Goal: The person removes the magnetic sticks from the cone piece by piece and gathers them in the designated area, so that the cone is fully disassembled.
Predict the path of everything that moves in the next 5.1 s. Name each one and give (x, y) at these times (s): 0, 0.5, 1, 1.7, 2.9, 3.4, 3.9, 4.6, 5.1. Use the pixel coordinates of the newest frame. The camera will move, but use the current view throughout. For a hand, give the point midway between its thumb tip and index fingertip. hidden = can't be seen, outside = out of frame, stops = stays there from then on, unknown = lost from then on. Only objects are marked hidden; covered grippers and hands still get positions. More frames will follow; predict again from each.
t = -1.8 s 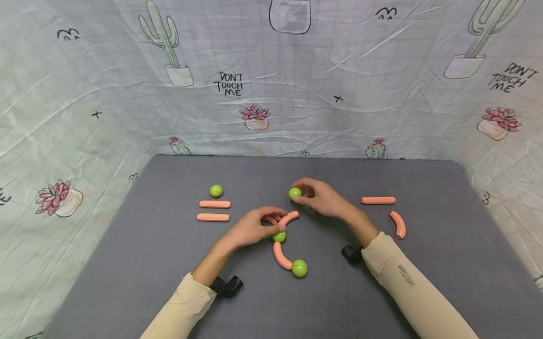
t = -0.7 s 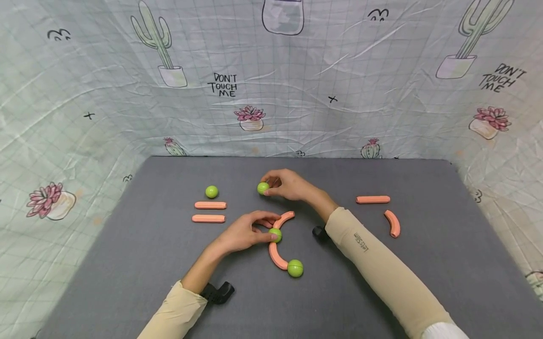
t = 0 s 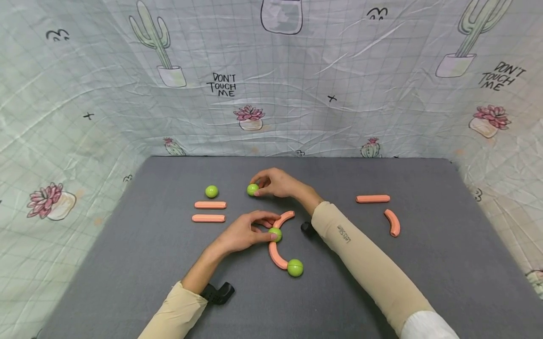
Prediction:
curved pink magnetic stick: (284, 218) (286, 217) (287, 215) (293, 212) (299, 217) (302, 220) (312, 216) (330, 213) (343, 212)
green magnetic ball: (275, 235) (274, 234) (275, 229) (277, 218) (281, 218) stops
curved pink magnetic stick: (276, 257) (275, 256) (273, 251) (267, 236) (269, 221) stops
green magnetic ball: (295, 267) (294, 268) (290, 264) (273, 253) (260, 245) stops
left hand: (277, 228) (276, 227) (277, 225) (276, 215) (281, 218) stops
right hand: (251, 190) (257, 188) (274, 199) (292, 211) (295, 222) (295, 221) (302, 215) (321, 218) (334, 216)

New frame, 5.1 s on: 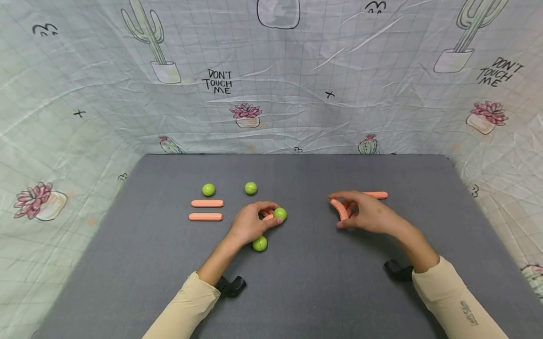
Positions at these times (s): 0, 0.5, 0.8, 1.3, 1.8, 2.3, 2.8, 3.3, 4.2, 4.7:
curved pink magnetic stick: (341, 209) (354, 208) (365, 209) (377, 211) (381, 215) stops
left hand: (279, 215) (279, 216) (279, 216) (279, 215) (279, 216) (279, 216) (273, 218) (268, 222) stops
right hand: (333, 214) (345, 212) (355, 212) (361, 214) (371, 220) (369, 219) (361, 212) (343, 207) (300, 216) (287, 219)

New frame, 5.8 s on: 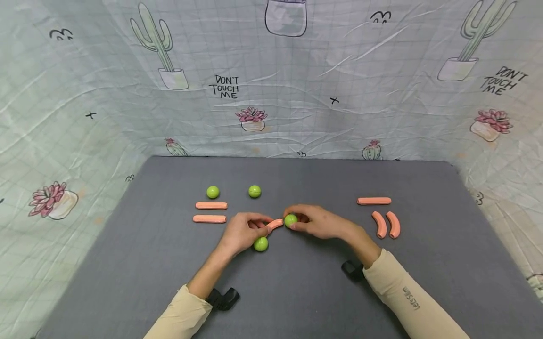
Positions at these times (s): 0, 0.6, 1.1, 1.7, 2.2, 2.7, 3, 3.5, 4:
green magnetic ball: (291, 220) (288, 209) (280, 200) (274, 195) stops
curved pink magnetic stick: (271, 226) (272, 227) (272, 228) (271, 228) (272, 228) (271, 229) (274, 226) (281, 225) (284, 224)
green magnetic ball: (260, 244) (261, 245) (262, 246) (263, 247) (262, 246) (262, 246) (262, 242) (265, 235) (267, 228)
left hand: (270, 227) (271, 228) (270, 229) (270, 231) (271, 232) (269, 241) (270, 238) (272, 234) (273, 227)
right hand: (285, 223) (284, 210) (277, 201) (270, 196) (268, 195) (274, 195) (278, 200) (284, 217) (285, 226)

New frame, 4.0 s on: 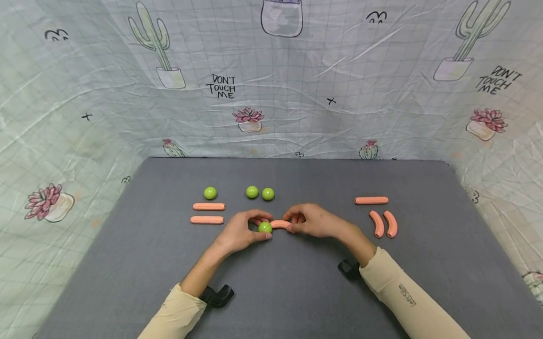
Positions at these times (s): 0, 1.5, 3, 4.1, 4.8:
curved pink magnetic stick: (282, 224) (285, 227) (296, 225) (315, 218) (331, 215)
right hand: (283, 226) (281, 232) (288, 228) (307, 220) (325, 218)

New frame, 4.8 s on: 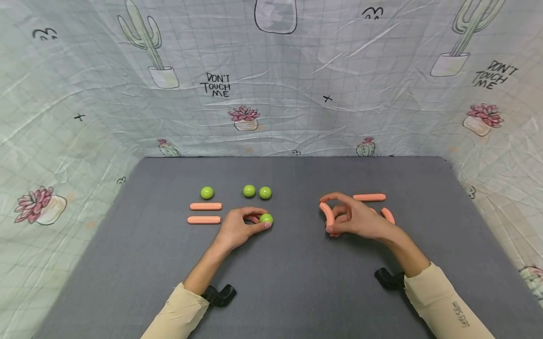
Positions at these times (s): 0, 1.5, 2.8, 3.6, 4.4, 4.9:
curved pink magnetic stick: (328, 213) (357, 216) (364, 245) (364, 245) (362, 226) (362, 220)
right hand: (323, 217) (352, 217) (364, 225) (359, 249) (358, 228) (356, 221)

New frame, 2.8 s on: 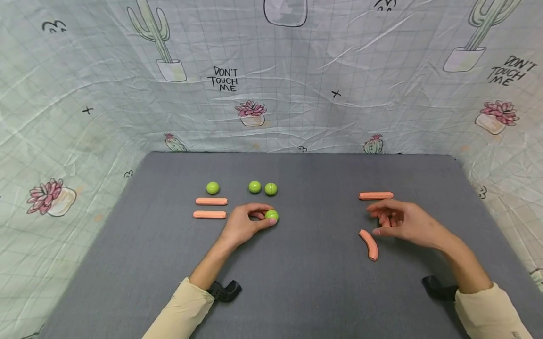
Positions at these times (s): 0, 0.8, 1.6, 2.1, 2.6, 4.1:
curved pink magnetic stick: (371, 243) (370, 243) (369, 224) (369, 218) (368, 217) (365, 211)
green magnetic ball: (271, 217) (271, 217) (272, 217) (271, 216) (270, 216) (238, 190)
left hand: (272, 217) (272, 217) (272, 217) (272, 217) (271, 216) (237, 190)
right hand: (371, 223) (365, 247) (364, 225) (363, 219) (362, 213) (339, 208)

